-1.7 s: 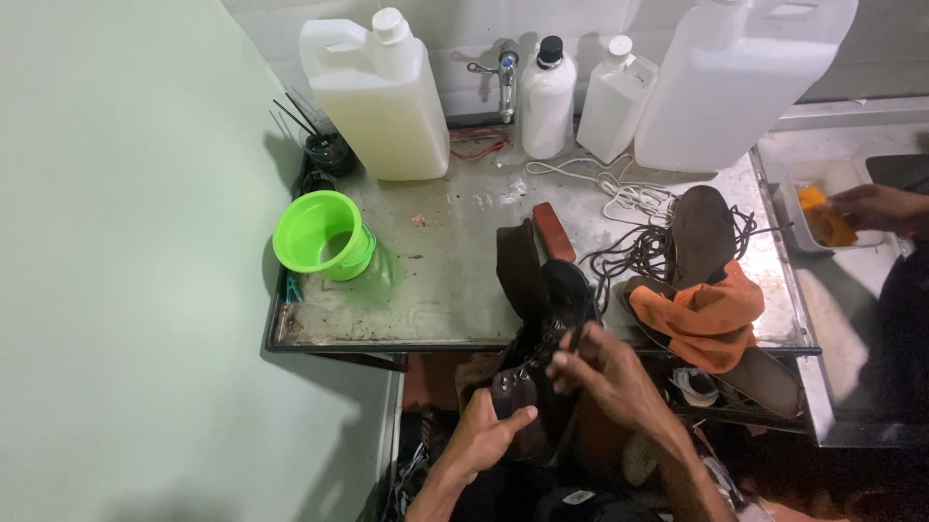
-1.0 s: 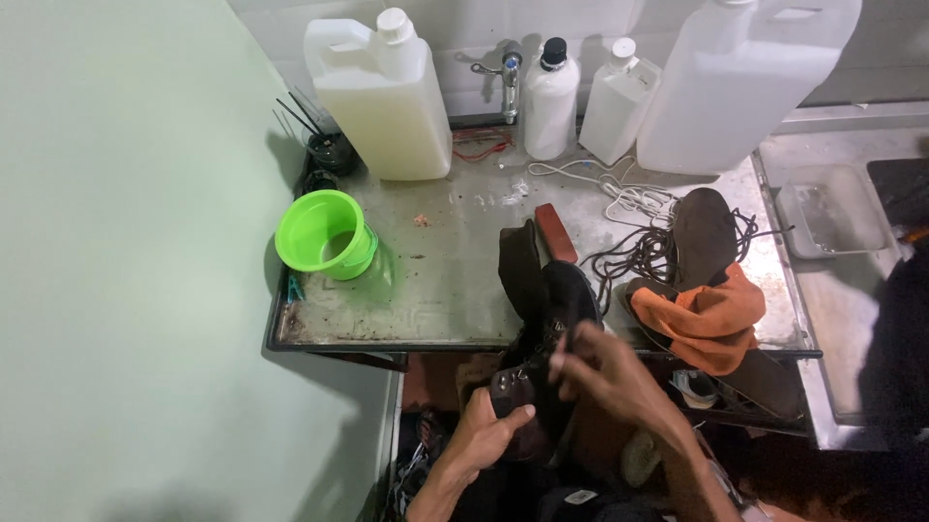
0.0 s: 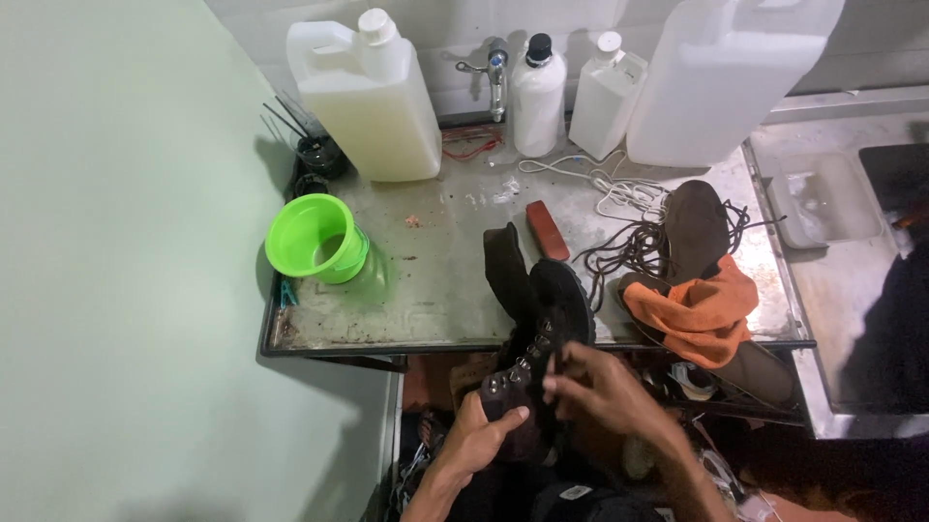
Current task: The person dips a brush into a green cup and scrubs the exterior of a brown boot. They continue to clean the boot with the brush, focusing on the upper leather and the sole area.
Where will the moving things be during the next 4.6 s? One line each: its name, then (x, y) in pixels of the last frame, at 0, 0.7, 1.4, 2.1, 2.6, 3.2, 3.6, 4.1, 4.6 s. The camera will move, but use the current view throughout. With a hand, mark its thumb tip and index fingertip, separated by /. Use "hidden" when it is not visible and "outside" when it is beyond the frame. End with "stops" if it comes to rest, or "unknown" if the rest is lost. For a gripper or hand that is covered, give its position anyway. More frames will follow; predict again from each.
thin black long-handled brush: (559, 371) (601, 369) (607, 368) (597, 359) (597, 347) (593, 327) (584, 327) (578, 362) (594, 365)
left hand: (527, 407)/(529, 402) (519, 403)/(519, 392) (519, 402)/(517, 392) (509, 399)/(508, 385) stops
right hand: (551, 379)/(554, 375) (591, 366)/(594, 369) (605, 361)/(608, 366) (588, 363)/(592, 362) (588, 348)/(594, 350) (576, 340)/(588, 340) (571, 347)/(571, 349) (557, 380)/(566, 375) (584, 363)/(586, 364)

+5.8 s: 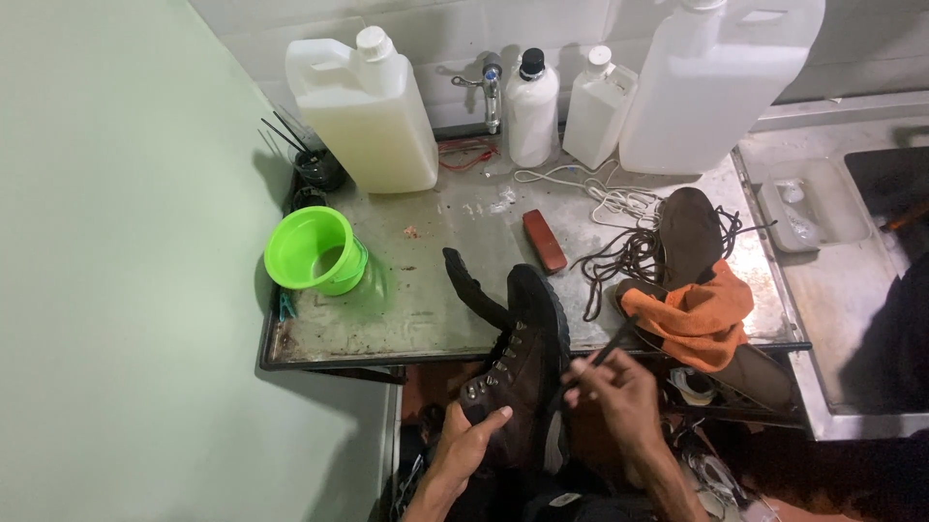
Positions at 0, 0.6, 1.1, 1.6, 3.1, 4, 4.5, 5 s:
thin black long-handled brush: (598, 358) (599, 367) (618, 362) (599, 370) (578, 331) (591, 299) (592, 313) (593, 299)
right hand: (579, 368)/(580, 368) (584, 370)/(585, 371) (605, 358)/(605, 364) (591, 367)/(591, 370) (558, 344)/(562, 346) (562, 309)/(574, 320) (564, 322)/(568, 329) (566, 312)/(570, 321)

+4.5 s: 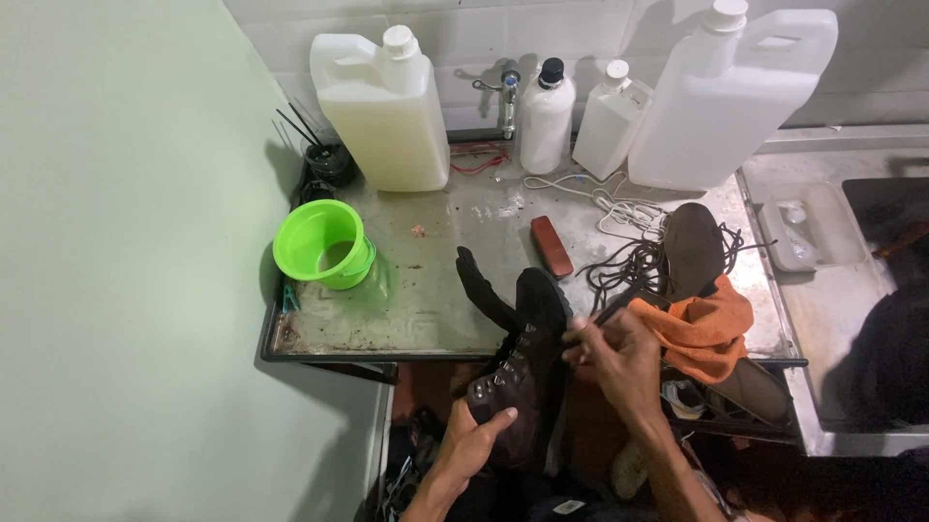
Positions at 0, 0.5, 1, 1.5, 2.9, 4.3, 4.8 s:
thin black long-handled brush: (601, 318) (603, 305) (596, 331) (569, 361) (540, 345) stops
left hand: (514, 408)/(516, 404) (514, 410)/(518, 402) (512, 409)/(514, 406) (514, 410)/(518, 402) (515, 414)/(505, 425) (516, 415)/(514, 421) (516, 415)/(513, 417)
right hand: (573, 326)/(577, 333) (575, 316)/(579, 325) (575, 341)/(576, 347) (553, 374)/(560, 376) (532, 355)/(537, 357) (521, 365)/(528, 366) (528, 364)/(536, 364)

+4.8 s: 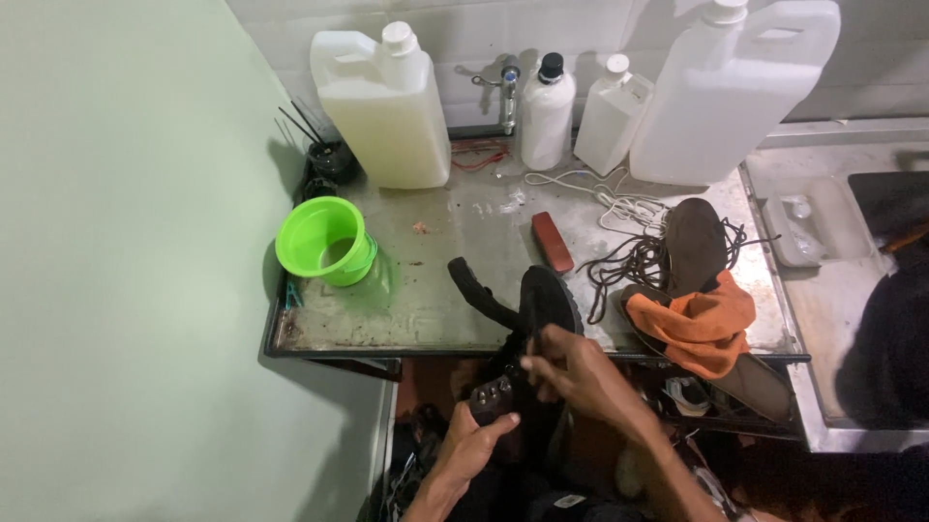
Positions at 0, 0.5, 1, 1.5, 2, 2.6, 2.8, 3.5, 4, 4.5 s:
thin black long-handled brush: (533, 338) (534, 346) (528, 330) (523, 314) (504, 315) (558, 302) (599, 321) (561, 346) (594, 344) (603, 346)
right hand: (526, 362)/(535, 361) (527, 359)/(533, 360) (519, 348)/(522, 348) (509, 339)/(513, 340) (497, 339)/(499, 339) (545, 313)/(545, 316) (597, 315)/(595, 316) (549, 358)/(555, 361) (570, 346)/(577, 351) (573, 350)/(578, 353)

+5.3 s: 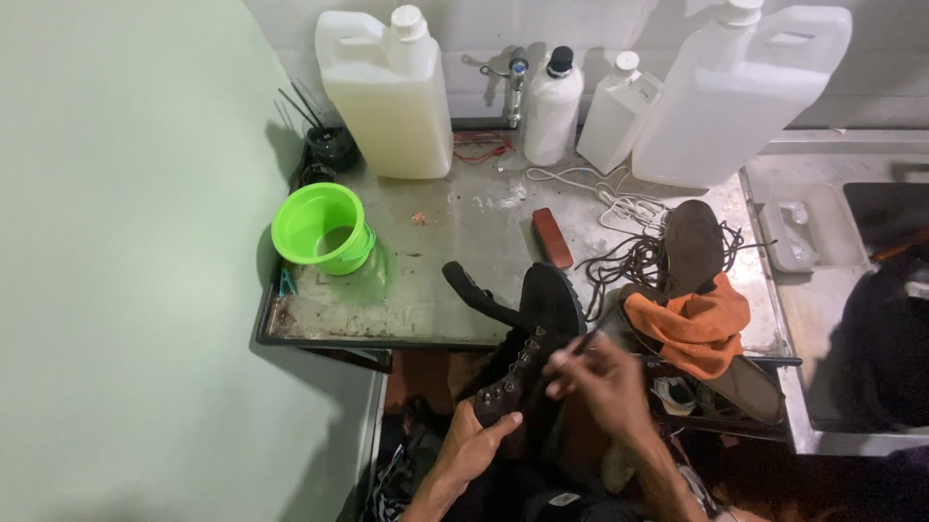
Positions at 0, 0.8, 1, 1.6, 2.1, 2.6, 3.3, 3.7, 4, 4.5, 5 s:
thin black long-handled brush: (575, 352) (595, 345) (639, 336) (604, 343) (592, 336) (585, 336) (621, 321) (640, 312) (631, 313) (600, 329) (593, 335)
left hand: (518, 411)/(515, 414) (523, 411)/(524, 407) (522, 412)/(521, 403) (526, 397)/(532, 372) (530, 398)/(533, 372) (530, 401)/(536, 374) stops
right hand: (567, 350)/(569, 352) (580, 347)/(585, 348) (611, 336)/(614, 339) (572, 356)/(578, 355) (568, 353)/(576, 356) (565, 349)/(578, 352) (580, 339)/(589, 338) (587, 332)/(595, 333) (583, 334)/(590, 333) (573, 347)/(576, 339) (570, 352)/(573, 345)

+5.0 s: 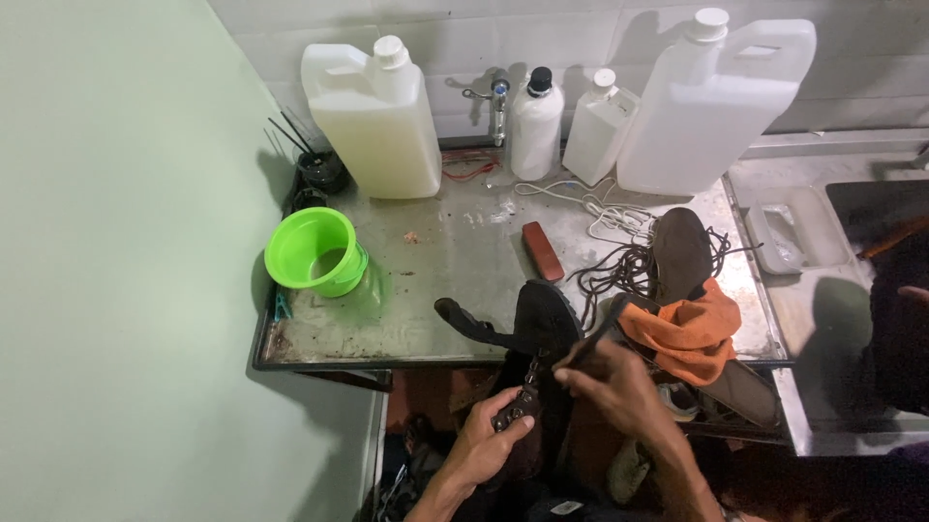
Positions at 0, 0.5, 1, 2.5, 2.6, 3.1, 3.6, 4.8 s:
thin black long-handled brush: (586, 347) (615, 332) (571, 355) (577, 354) (603, 333) (610, 328) (586, 360) (623, 321)
right hand: (564, 365)/(567, 357) (576, 355)/(578, 348) (558, 391)/(558, 384) (553, 382)/(556, 378) (570, 358)/(573, 352) (572, 355)/(575, 347) (559, 391)/(561, 381) (584, 343)/(585, 334)

